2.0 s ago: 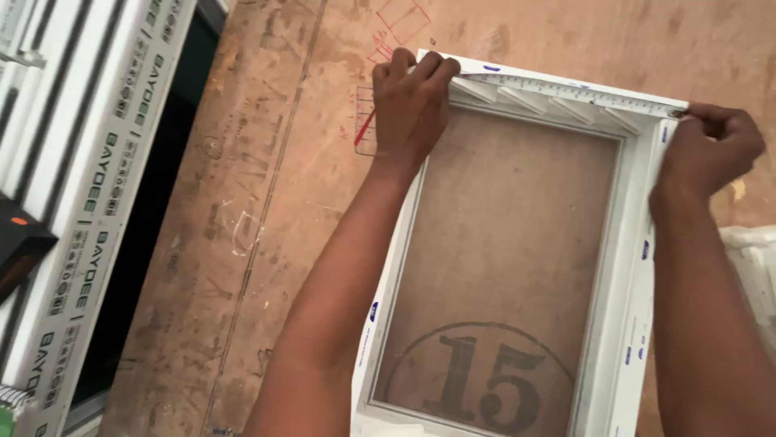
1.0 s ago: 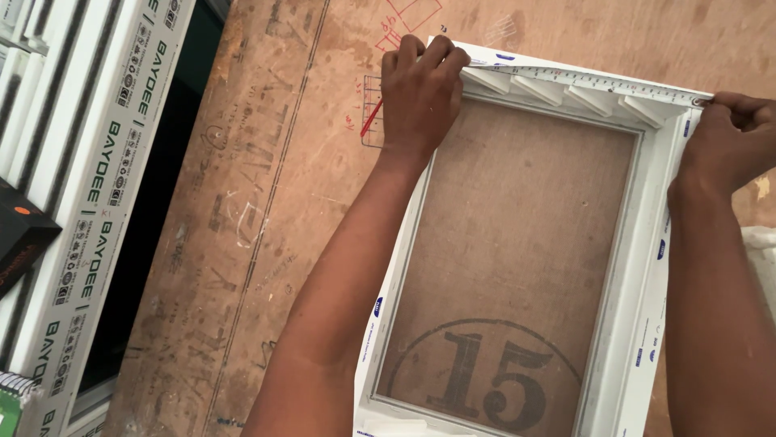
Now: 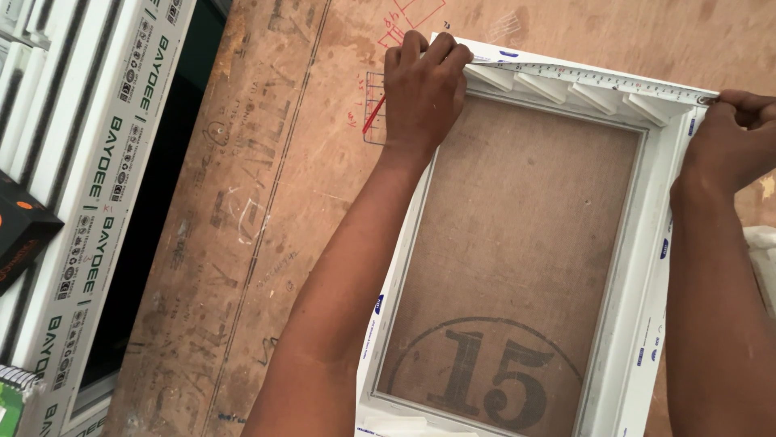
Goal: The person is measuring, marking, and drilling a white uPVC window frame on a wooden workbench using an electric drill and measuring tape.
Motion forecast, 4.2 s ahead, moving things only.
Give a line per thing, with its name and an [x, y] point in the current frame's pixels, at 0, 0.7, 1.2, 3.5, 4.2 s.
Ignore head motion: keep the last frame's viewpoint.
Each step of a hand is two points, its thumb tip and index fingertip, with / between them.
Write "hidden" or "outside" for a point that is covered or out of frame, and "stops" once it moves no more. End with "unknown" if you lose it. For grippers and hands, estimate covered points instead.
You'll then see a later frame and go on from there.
blue and white tape measure: [587, 76] [585, 79] [585, 79] [564, 235] outside
red pen: [373, 114] [374, 116] [372, 116] [344, 228] outside
left hand: [456, 71]/[465, 58] [454, 75]/[464, 60] [455, 74]/[463, 61] [448, 211]/[453, 207] outside/[362, 432]

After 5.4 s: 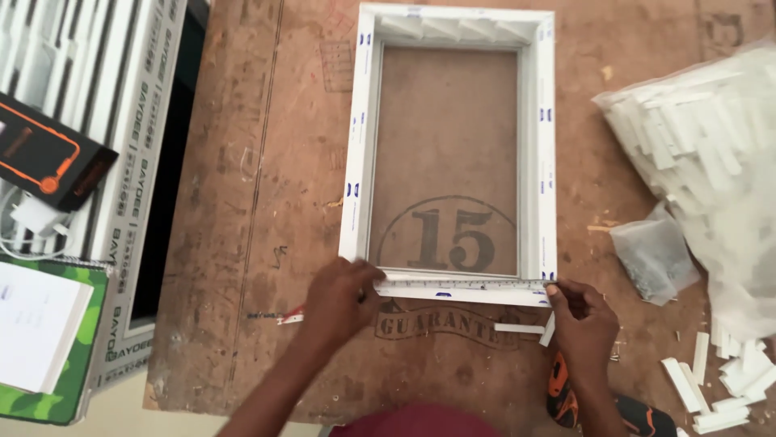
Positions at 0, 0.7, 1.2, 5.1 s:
white uPVC window frame with mesh: [450, 154] [438, 123] [428, 119] hidden
blue and white tape measure: [461, 285] [372, 325] [349, 335] [350, 316]
red pen: [291, 314] hidden hidden [318, 326]
left hand: [369, 287]/[380, 280] [376, 324]/[382, 308] [405, 302]/[387, 289] unknown
right hand: [553, 289]/[560, 281] [493, 284]/[509, 257] [472, 272]/[467, 250] [508, 274]/[514, 254]

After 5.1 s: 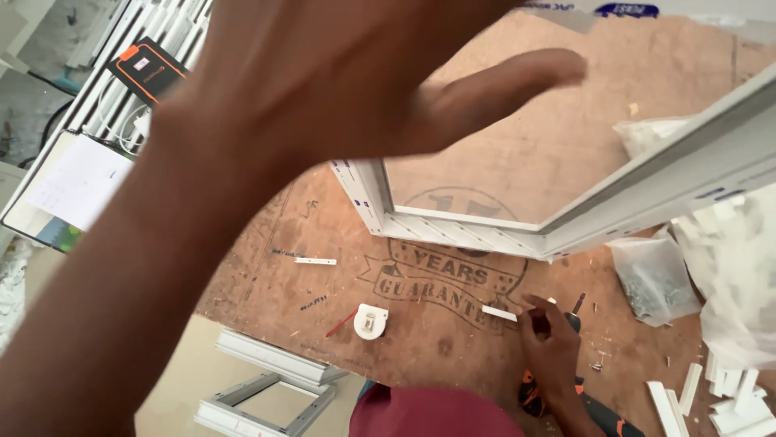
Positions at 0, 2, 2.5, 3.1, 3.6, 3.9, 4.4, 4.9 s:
blue and white tape measure: [370, 320] [370, 320] [396, 353] [476, 360] [478, 343] [543, 325] [549, 316] [550, 318]
red pen: [342, 324] [342, 324] hidden hidden hidden [606, 369] stops
right hand: [521, 315]/[529, 298] [517, 343]/[526, 329] [447, 383]/[461, 351] [455, 372]/[471, 337] [474, 353]/[482, 331] [531, 323]/[535, 315] [539, 307]/[539, 301] [540, 310]/[540, 301]

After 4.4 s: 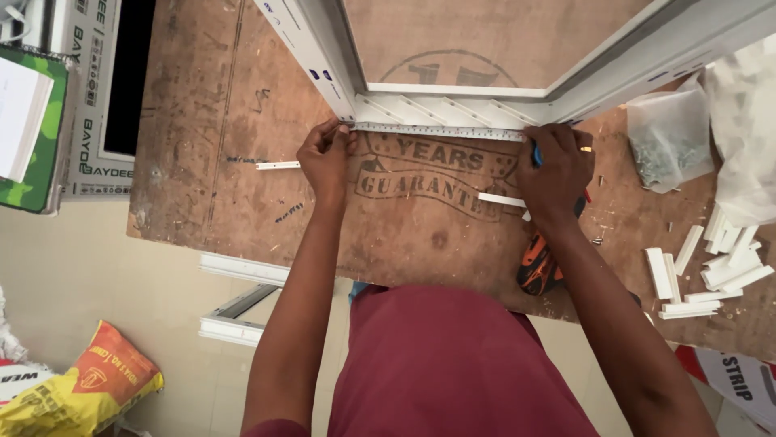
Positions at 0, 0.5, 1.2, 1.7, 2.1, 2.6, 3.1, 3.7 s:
blue and white tape measure: [536, 154] [537, 155] [539, 158] [539, 157] [538, 157] [537, 159] [685, 123] hidden
left hand: [343, 127]/[340, 118] [343, 126]/[341, 117] [343, 125]/[342, 117] [343, 123]/[342, 117] [344, 125]/[342, 119] [342, 129]/[341, 122] [269, 56]/[271, 41] outside
right hand: [528, 142]/[528, 133] [529, 145]/[529, 134] [531, 143]/[532, 135] [531, 144]/[532, 135] [530, 143]/[531, 135] [530, 144]/[531, 137] [662, 92]/[667, 84] outside

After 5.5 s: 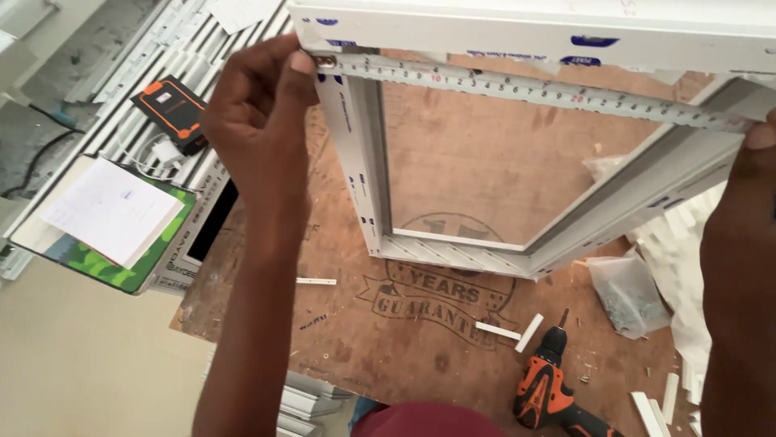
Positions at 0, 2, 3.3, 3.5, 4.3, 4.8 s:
blue and white tape measure: [533, 93] outside [532, 297] stops
left hand: [298, 61]/[294, 46] [322, 123]/[304, 101] [367, 275]/[363, 269] stops

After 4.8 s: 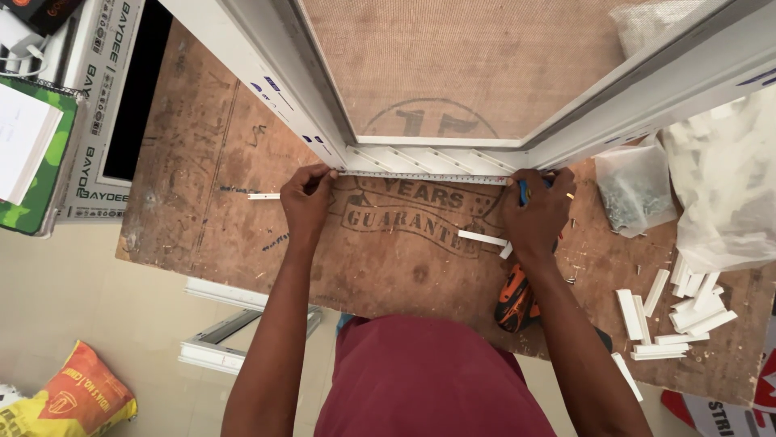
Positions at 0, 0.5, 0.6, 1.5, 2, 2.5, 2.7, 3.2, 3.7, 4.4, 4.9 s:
blue and white tape measure: [524, 192] [524, 192] [524, 192] [527, 206] [505, 252] [432, 289] stops
orange and black cordless drill: [518, 300] [518, 300] [518, 300] [518, 300] [518, 300] [518, 300] [534, 298] [540, 298] [524, 185] [516, 176] [512, 175]
left hand: [332, 172]/[329, 168] [333, 173]/[329, 169] [333, 173]/[329, 169] [333, 178]/[327, 167] [349, 223]/[351, 213] [407, 274]/[413, 268] [407, 263]/[416, 251] [451, 207]/[461, 176] [447, 199]/[451, 167] stops
right hand: [513, 183]/[518, 177] [512, 185]/[518, 177] [512, 185]/[518, 177] [511, 196]/[522, 187] [477, 250]/[500, 228] [453, 305]/[464, 262] [544, 321]/[537, 269] [526, 323]/[548, 259] [502, 199]/[509, 168] [495, 194]/[500, 169] [492, 190]/[487, 166]

